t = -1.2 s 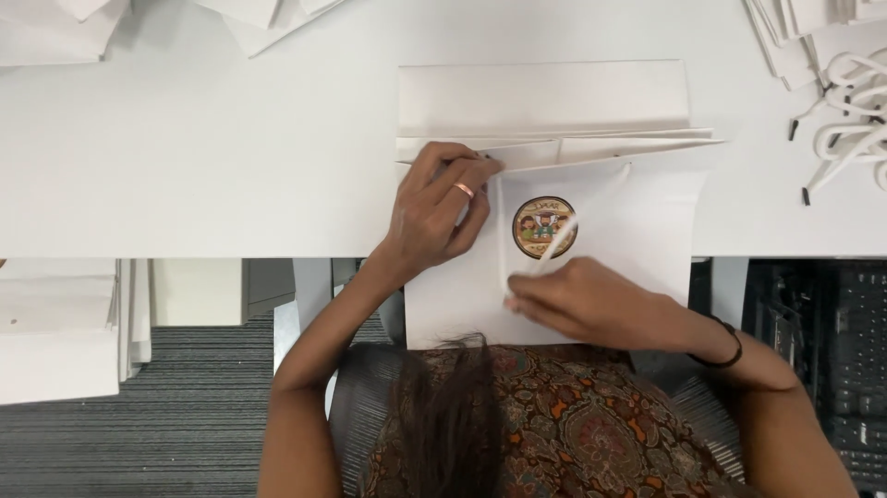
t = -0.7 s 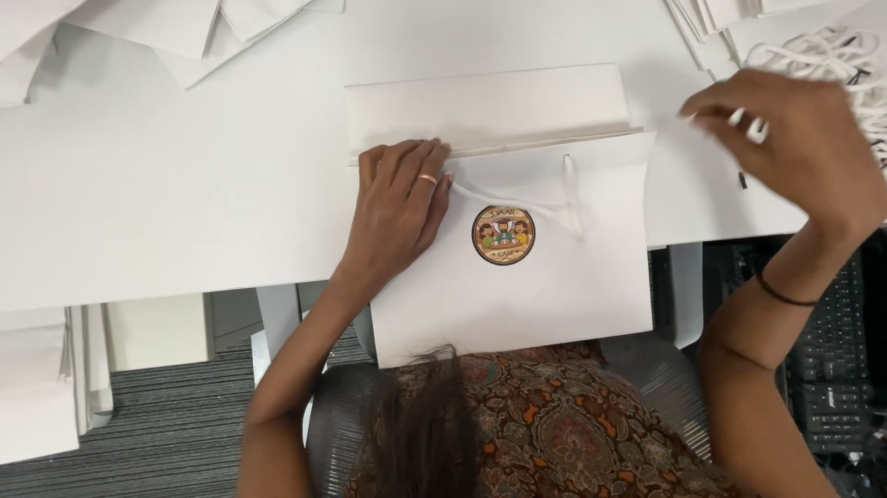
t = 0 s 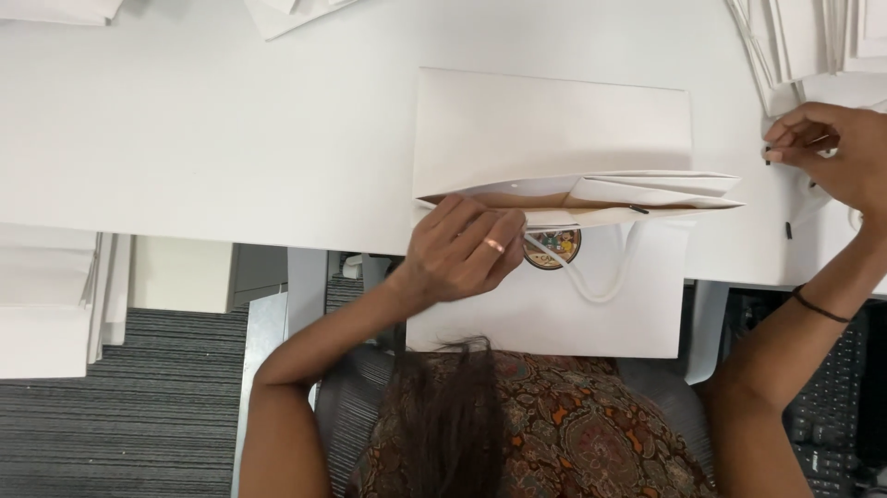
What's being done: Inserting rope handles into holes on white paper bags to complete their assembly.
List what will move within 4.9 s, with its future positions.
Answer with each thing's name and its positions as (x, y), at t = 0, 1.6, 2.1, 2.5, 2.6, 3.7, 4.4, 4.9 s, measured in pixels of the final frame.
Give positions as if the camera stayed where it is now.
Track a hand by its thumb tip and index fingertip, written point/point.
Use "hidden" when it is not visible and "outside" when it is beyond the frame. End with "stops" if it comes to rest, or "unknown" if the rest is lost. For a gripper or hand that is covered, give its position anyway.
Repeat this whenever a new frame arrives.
white rope handle with black tips: (818, 149) (600, 195) (611, 197) (617, 198) (619, 199) (570, 74) (580, 125) (583, 124)
left hand: (519, 233)/(519, 218) (489, 247)/(503, 222) (506, 224)/(576, 206) (546, 238)/(629, 229) (546, 240)/(623, 230) (551, 241)/(601, 191) (566, 252)/(595, 237) (575, 248)/(604, 228)
right hand: (770, 153)/(778, 145) (556, 222)/(551, 202) unknown

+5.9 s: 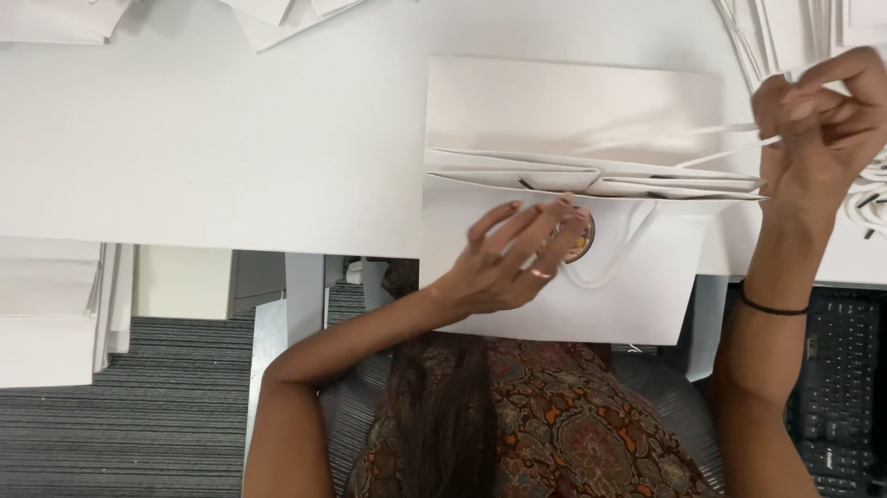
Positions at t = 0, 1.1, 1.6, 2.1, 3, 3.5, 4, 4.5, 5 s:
white paper bag with round logo: hidden hidden hidden (855, 44) (756, 60) (558, 143) (537, 163) (555, 178) (557, 179)
white rope handle with black tips: hidden hidden hidden hidden hidden hidden (819, 105) (608, 159) (640, 173)
left hand: (567, 243)/(580, 224) outside (375, 101)/(379, 122) (525, 209)/(537, 181) (526, 210)/(534, 187) (506, 172)/(489, 124) (522, 204)/(517, 155) (494, 192)/(504, 157) (491, 180)/(492, 147)
right hand: (768, 92)/(770, 111) (858, 79)/(821, 97) (796, 81)/(806, 68) (837, 85)/outside (713, 104)/(778, 30) (728, 187)/(723, 161) (852, 121)/(864, 105) (654, 180)/(659, 164) (624, 162)/(617, 104)

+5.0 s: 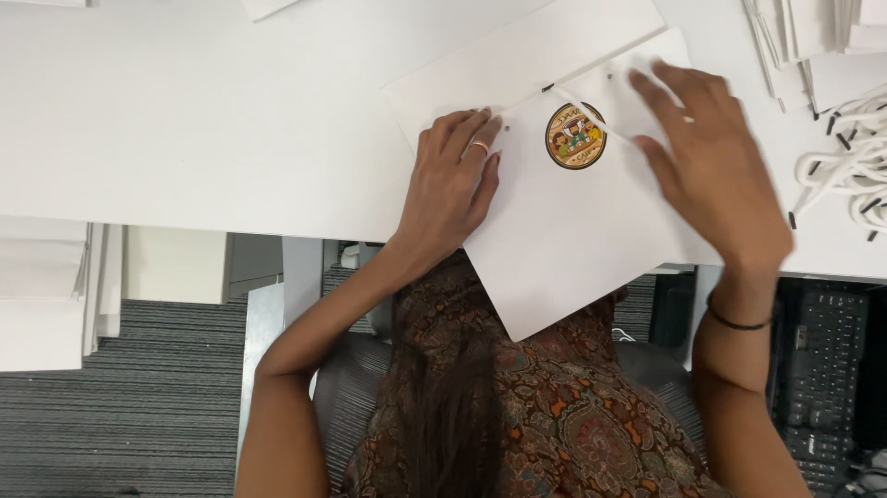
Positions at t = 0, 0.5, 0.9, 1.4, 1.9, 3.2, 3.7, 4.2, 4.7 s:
white paper bag with round logo: (561, 159) (570, 156) (574, 155) (581, 158) (579, 161) (580, 162) (576, 154) (568, 161) (551, 155)
white rope handle with black tips: (644, 155) (665, 173) (671, 169) (643, 180) (638, 184) (639, 181) (614, 181) (593, 184) (584, 198)
left hand: (492, 160)/(493, 125) (505, 161)/(504, 104) (521, 176)/(519, 106) (508, 164)/(498, 94) (508, 167)/(510, 108) (521, 142)/(544, 117) (486, 133)/(501, 126) (503, 141)/(507, 122) (535, 172)/(529, 155)
right hand: (630, 143)/(626, 80) (573, 142)/(564, 118) (589, 128)/(592, 117) (548, 135)/(550, 123) (530, 149)/(537, 132) (546, 148)/(551, 148) (723, 207)/(736, 174) (694, 225)/(702, 212) (660, 89)/(666, 78)

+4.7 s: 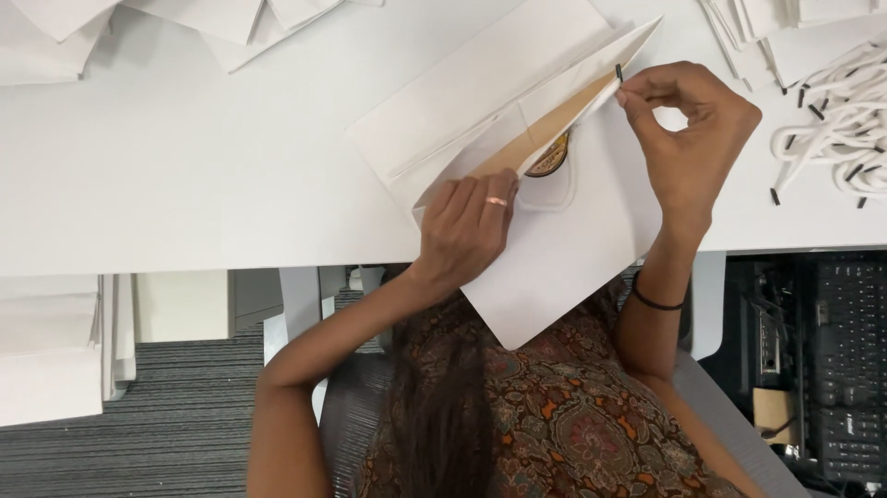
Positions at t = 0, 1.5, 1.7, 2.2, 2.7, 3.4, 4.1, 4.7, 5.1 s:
white paper bag with round logo: (527, 166) (522, 177) (531, 186) (550, 189) (559, 189) (557, 192) (555, 203) (555, 218) (547, 214)
white rope handle with black tips: (565, 205) (538, 204) (536, 220) (564, 259) (580, 261) (594, 250) (606, 251) stops
white rope handle with black tips: hidden hidden hidden hidden hidden (863, 155) (812, 156) (614, 164) (572, 172)
left hand: (512, 183)/(504, 168) (497, 185)/(505, 186) (493, 202)/(506, 208) (501, 217)/(515, 222) (501, 214)/(518, 220) (504, 217)/(520, 223) (500, 194)/(490, 149) (525, 278)/(523, 259) (527, 294)/(521, 267)
right hand: (627, 94)/(631, 83) (597, 120)/(632, 84) (610, 148)/(615, 128) (628, 160)/(627, 143) (630, 172)/(628, 145) (644, 132)/(664, 125) (764, 192)/(786, 192) (573, 153)/(569, 133) (524, 186)/(520, 178)

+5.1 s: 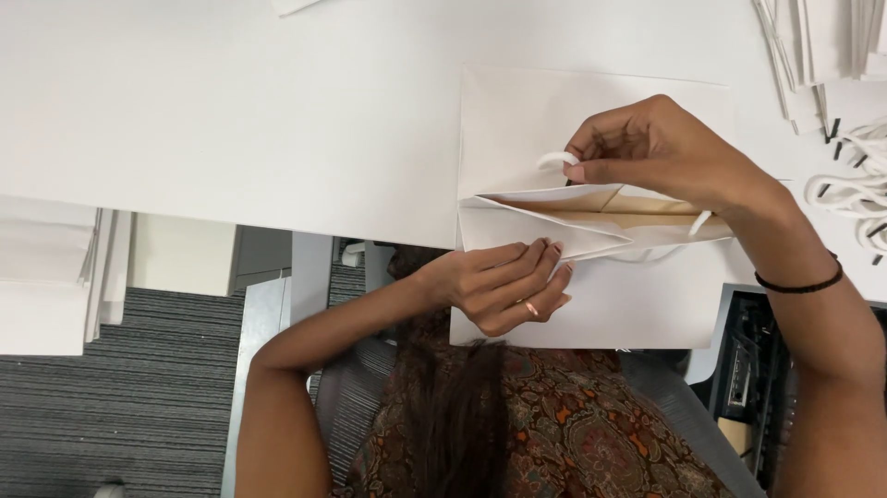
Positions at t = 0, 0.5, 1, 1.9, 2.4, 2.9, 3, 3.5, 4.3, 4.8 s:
white paper bag with round logo: (593, 210) (601, 211) (598, 211) (612, 209) (608, 208) (612, 215) (612, 214) (600, 217) stops
white rope handle with black tips: (631, 169) (614, 172) (602, 166) (636, 134) (701, 143) (760, 150) (721, 157) (655, 176) (649, 182) (655, 175)
left hand: (563, 288)/(562, 260) (575, 239)/(567, 222) (556, 230)/(530, 239) (536, 245)/(547, 225) (570, 215)/(617, 173) (613, 258)/(667, 207) (591, 258)/(665, 235) (595, 265)/(654, 250) (592, 257)/(650, 245) (591, 258)/(648, 242)
right hand: (573, 180)/(566, 171) (576, 208)/(566, 205) (574, 216)/(565, 214) (621, 152)/(600, 181) unknown

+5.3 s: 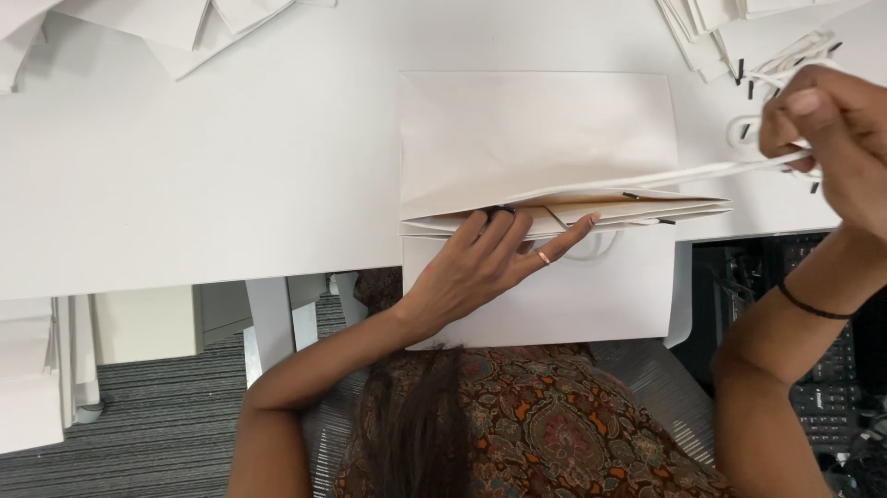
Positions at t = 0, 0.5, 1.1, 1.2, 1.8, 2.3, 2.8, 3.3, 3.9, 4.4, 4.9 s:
white paper bag with round logo: (538, 210) (554, 214) (485, 143) (377, 64) hidden hidden hidden hidden hidden hidden hidden
white paper bag with round logo: hidden hidden hidden hidden hidden outside (716, 43) (529, 174) (533, 180) (486, 163) (508, 179)
white rope handle with black tips: (790, 158) (563, 94) (563, 94) hidden hidden hidden hidden hidden hidden hidden hidden
white rope handle with black tips: hidden hidden hidden hidden hidden hidden hidden (834, 91) (832, 74) (592, 173) (577, 197)
left hand: (530, 241)/(583, 231) (427, 158)/(395, 145) (362, 121)/(291, 75) (180, 81)/(67, 50) outside (440, 191)/(442, 181) (429, 159)/(434, 152) (474, 195)/(442, 152) (479, 208)/(457, 174) (407, 143)/(412, 126) (436, 151)/(440, 140)
right hand: (775, 118)/(752, 143) (734, 193)/(735, 181) (705, 189)/(692, 139) (711, 188)/(694, 139) (700, 188)/(693, 149) (835, 0)/outside (627, 83)/(647, 83) (810, 79)/(811, 70) (789, 55)/(799, 49) (520, 170)/(519, 157) (465, 178)/(464, 163)

